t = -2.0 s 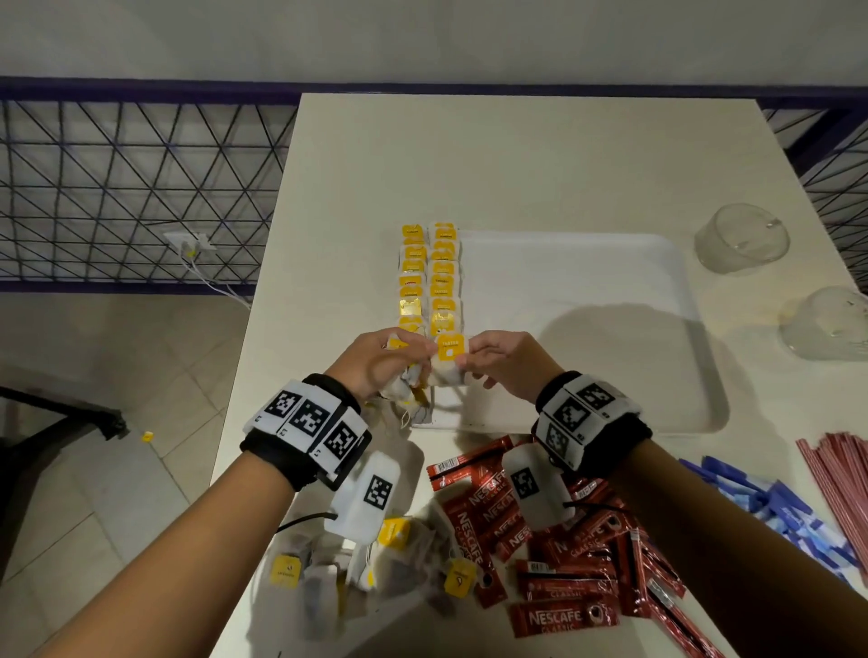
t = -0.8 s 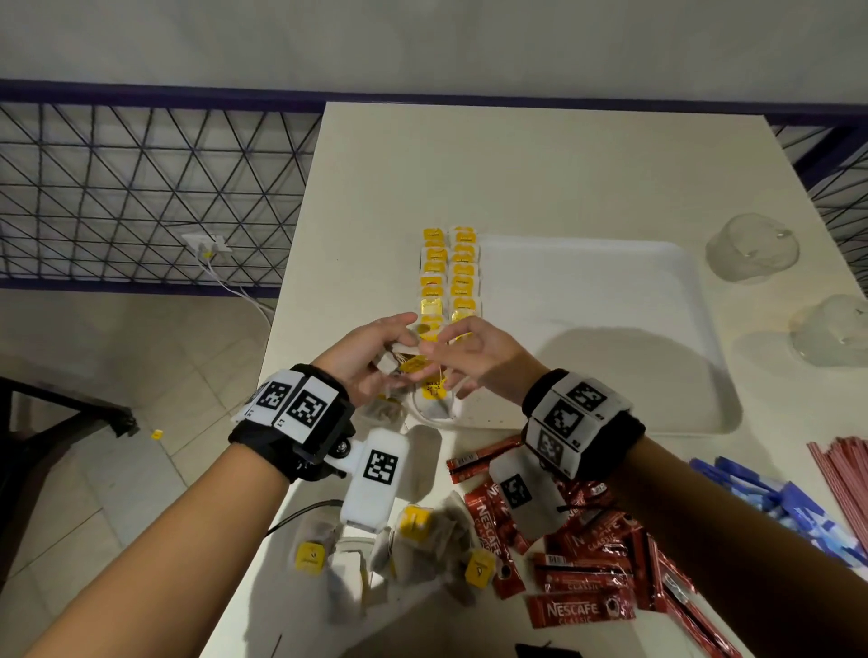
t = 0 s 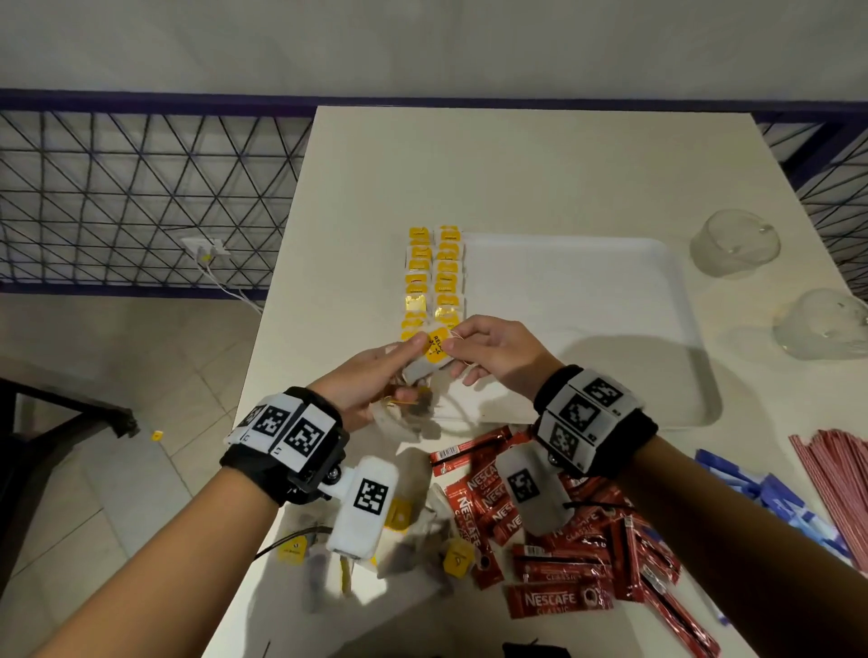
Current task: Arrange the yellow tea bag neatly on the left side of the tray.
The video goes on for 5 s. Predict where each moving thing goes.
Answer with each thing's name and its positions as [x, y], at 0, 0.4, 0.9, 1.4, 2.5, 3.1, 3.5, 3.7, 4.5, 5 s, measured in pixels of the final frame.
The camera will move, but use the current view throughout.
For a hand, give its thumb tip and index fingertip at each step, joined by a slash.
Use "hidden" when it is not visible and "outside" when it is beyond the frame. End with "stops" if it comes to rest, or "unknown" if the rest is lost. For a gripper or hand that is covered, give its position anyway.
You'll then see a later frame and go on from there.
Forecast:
yellow-tagged tea bag: [431, 351] [437, 370] [357, 408] [371, 402] [424, 367] [441, 358] [445, 354] [453, 363] [448, 349] [446, 344]
yellow-tagged tea bag: hidden hidden hidden hidden hidden hidden hidden hidden [385, 340] [422, 359]
handful of tea bags: [404, 392] [352, 397] [356, 377] [370, 359] [385, 354] [395, 350] [403, 349] [413, 366] [384, 360] [399, 386]
left hand: [429, 330]/[446, 350] [355, 301]/[373, 338] [366, 338]/[368, 337] [394, 361]/[408, 366] [424, 356]/[402, 334] [440, 364]/[431, 354] [442, 354]/[426, 355] [452, 368]/[433, 364] [413, 347]/[413, 345] [439, 364]/[445, 337]
right hand: [435, 342]/[442, 347] [440, 363]/[446, 366] [365, 408]/[367, 404] [381, 378]/[388, 378] [428, 350]/[428, 357] [445, 336]/[437, 350] [460, 373]/[444, 357] [451, 361]/[456, 361] [444, 337]/[456, 339] [417, 342]/[426, 338]

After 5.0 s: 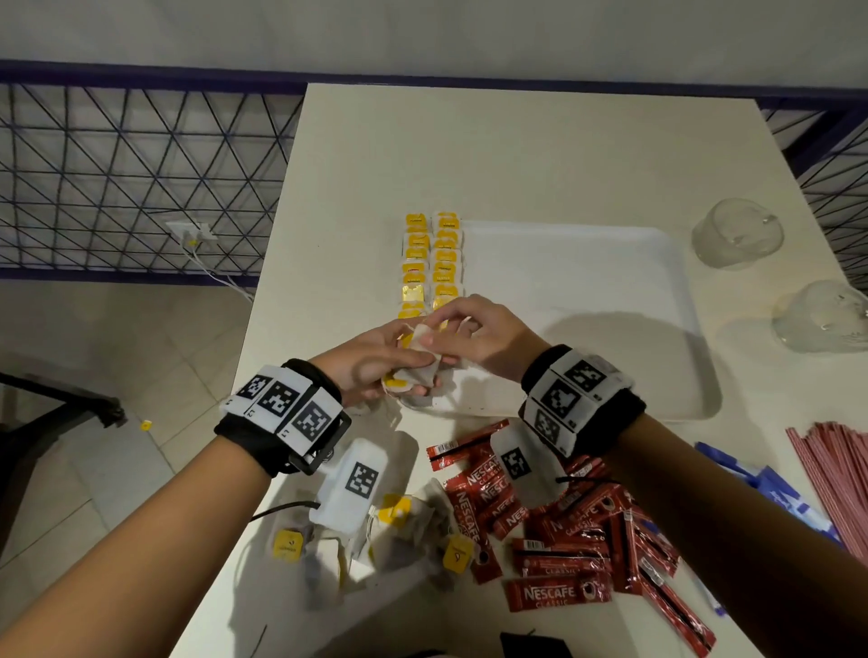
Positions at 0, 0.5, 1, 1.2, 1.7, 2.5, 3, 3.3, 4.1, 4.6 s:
yellow-tagged tea bag: [422, 353] [450, 353] [419, 343] [419, 348] [432, 355] [436, 355] [434, 350] [442, 367] [451, 352] [449, 338]
handful of tea bags: [397, 380] [370, 372] hidden hidden hidden hidden hidden hidden hidden hidden
left hand: [439, 358]/[445, 330] [406, 331]/[410, 328] [421, 335]/[424, 348] [424, 341]/[423, 349] [436, 349]/[424, 362] [437, 354]/[431, 354] [438, 344]/[428, 339] [445, 361]/[432, 351] [459, 361]/[438, 342] [453, 356]/[444, 326]
right hand: [417, 335]/[425, 331] [447, 315]/[467, 326] [437, 312]/[440, 332] [426, 330]/[442, 317] [432, 326]/[439, 334] [440, 341]/[439, 349] [451, 335]/[447, 344] [448, 351]/[453, 362] [447, 336]/[453, 342] [449, 327]/[450, 319]

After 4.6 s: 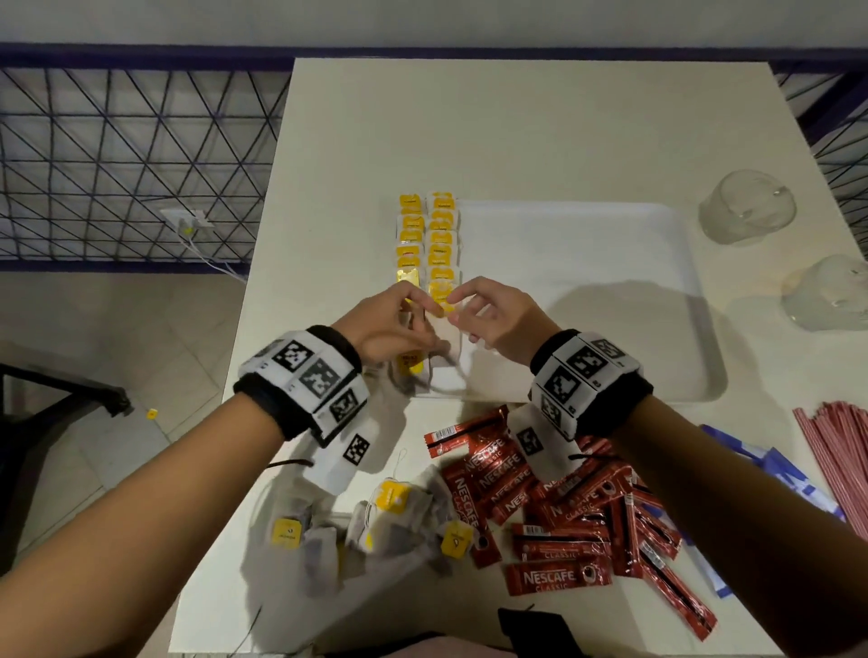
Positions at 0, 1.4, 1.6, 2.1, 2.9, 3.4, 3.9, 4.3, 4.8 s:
left hand: [448, 342]/[439, 311] [429, 329]/[434, 351] [429, 335]/[446, 344] [446, 384]/[415, 401] [442, 360]/[416, 318] [447, 355]/[435, 343] [441, 342]/[429, 335] [436, 341]/[424, 322] [426, 332]/[421, 321]
right hand: [444, 312]/[445, 303] [444, 354]/[453, 362] [445, 346]/[450, 352] [445, 354]/[457, 361] [430, 298]/[457, 305] [442, 316]/[445, 310] [456, 322]/[439, 323] [459, 343]/[460, 330] [463, 339]/[471, 335]

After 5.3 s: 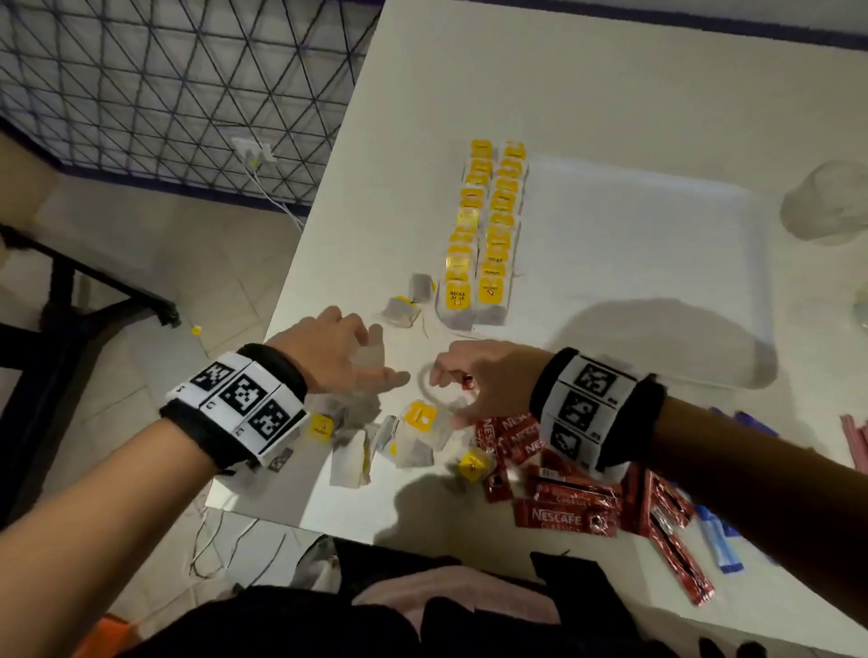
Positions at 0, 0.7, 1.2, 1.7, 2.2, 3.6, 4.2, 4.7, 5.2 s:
yellow-tagged tea bag: [420, 418] [420, 414] [450, 390] [475, 348] [497, 305] [493, 311] stops
yellow-tagged tea bag: hidden hidden [398, 408] [398, 408] [398, 408] [466, 377] [537, 224] [557, 173] [565, 150]
yellow-tagged tea bag: hidden hidden hidden hidden hidden [393, 378] [465, 210] [532, 180] [539, 160]
bunch of tea bags: [339, 445] [352, 424] [325, 391] [369, 343] [377, 328] [353, 380] [428, 239] [497, 208] [514, 194]
left hand: [410, 384]/[366, 345] [357, 445]/[357, 392] [346, 409]/[336, 381] [391, 347]/[400, 331] [396, 333]/[407, 316] [393, 395]/[378, 372] [474, 212]/[456, 217] [543, 186]/[525, 191] [548, 167]/[551, 167]
right hand: [443, 420]/[430, 380] [416, 420]/[406, 401] [442, 391]/[451, 387] [471, 345]/[473, 336] [492, 306]/[497, 299] [456, 372]/[458, 360] [535, 219]/[547, 213] [556, 146]/[554, 156] [556, 182]/[544, 179]

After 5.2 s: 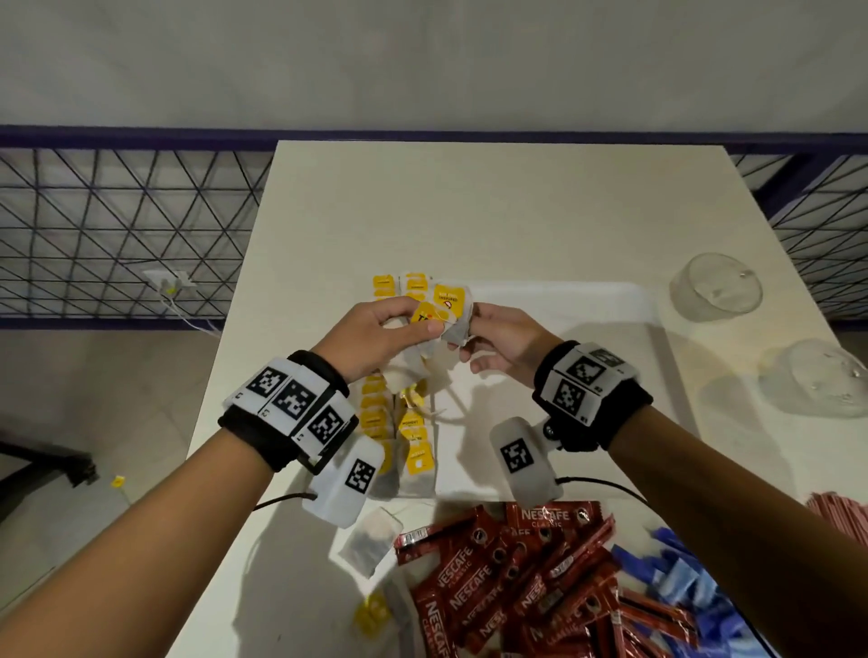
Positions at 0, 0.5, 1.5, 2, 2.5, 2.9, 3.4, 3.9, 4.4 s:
yellow-tagged tea bag: [452, 307] [439, 311] [439, 286] stops
yellow-tagged tea bag: [429, 319] [419, 322] [357, 296] [359, 299] [417, 324] [429, 327] [453, 322] [445, 303] [441, 303]
yellow-tagged tea bag: hidden hidden hidden hidden hidden hidden [372, 348] [378, 333] [394, 334]
bunch of tea bags: [406, 368] [401, 374] [345, 332] [339, 339] [381, 374] [388, 375] [349, 359] [353, 340] [357, 348]
left hand: [440, 322]/[441, 325] [432, 324]/[432, 325] [372, 296]/[350, 316] [373, 299]/[348, 319] [427, 334]/[409, 336] [424, 326]/[413, 341] [387, 298]/[394, 322] [375, 312]/[392, 300] [394, 313]/[397, 298]
right hand: [454, 326]/[442, 324] [454, 324]/[443, 325] [442, 273]/[443, 279] [444, 261]/[460, 265] [416, 319]/[423, 315] [429, 322]/[431, 312] [447, 309]/[451, 303] [438, 293]/[453, 289] [422, 284]/[430, 300]

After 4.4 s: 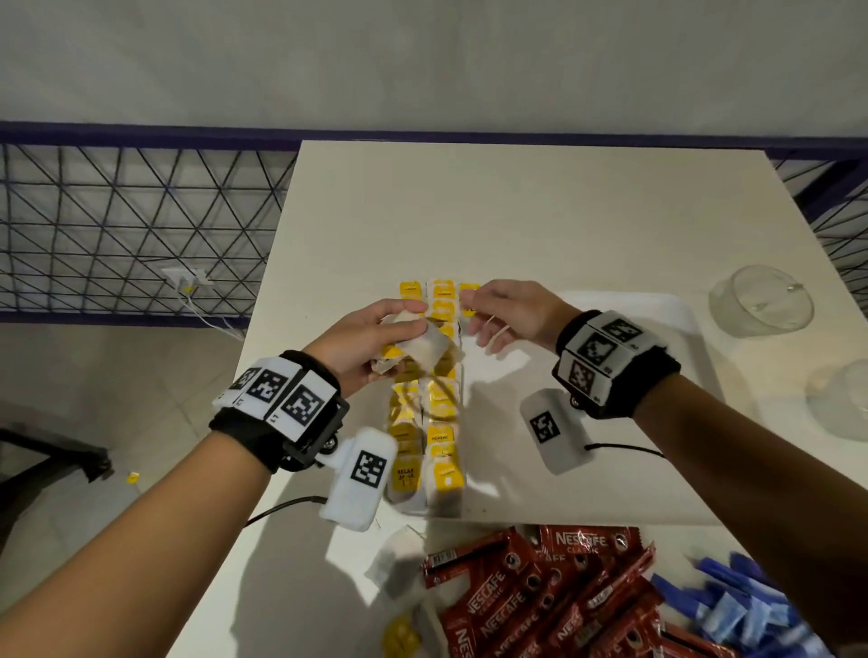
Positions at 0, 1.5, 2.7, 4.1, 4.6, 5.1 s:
yellow-tagged tea bag: [427, 346] [465, 347] [471, 368] [478, 322] hidden hidden
bunch of tea bags: [389, 360] [426, 365] [429, 370] [393, 368] [422, 393] [447, 372]
left hand: [428, 324]/[432, 308] [465, 346]/[447, 352] [474, 355]/[459, 355] [405, 333]/[427, 332] [434, 336]/[446, 364] [471, 367]/[469, 341]
right hand: [456, 294]/[464, 311] [452, 364]/[478, 351] [485, 372]/[475, 378] [454, 327]/[460, 326] [434, 365]/[451, 374] [458, 335]/[481, 342]

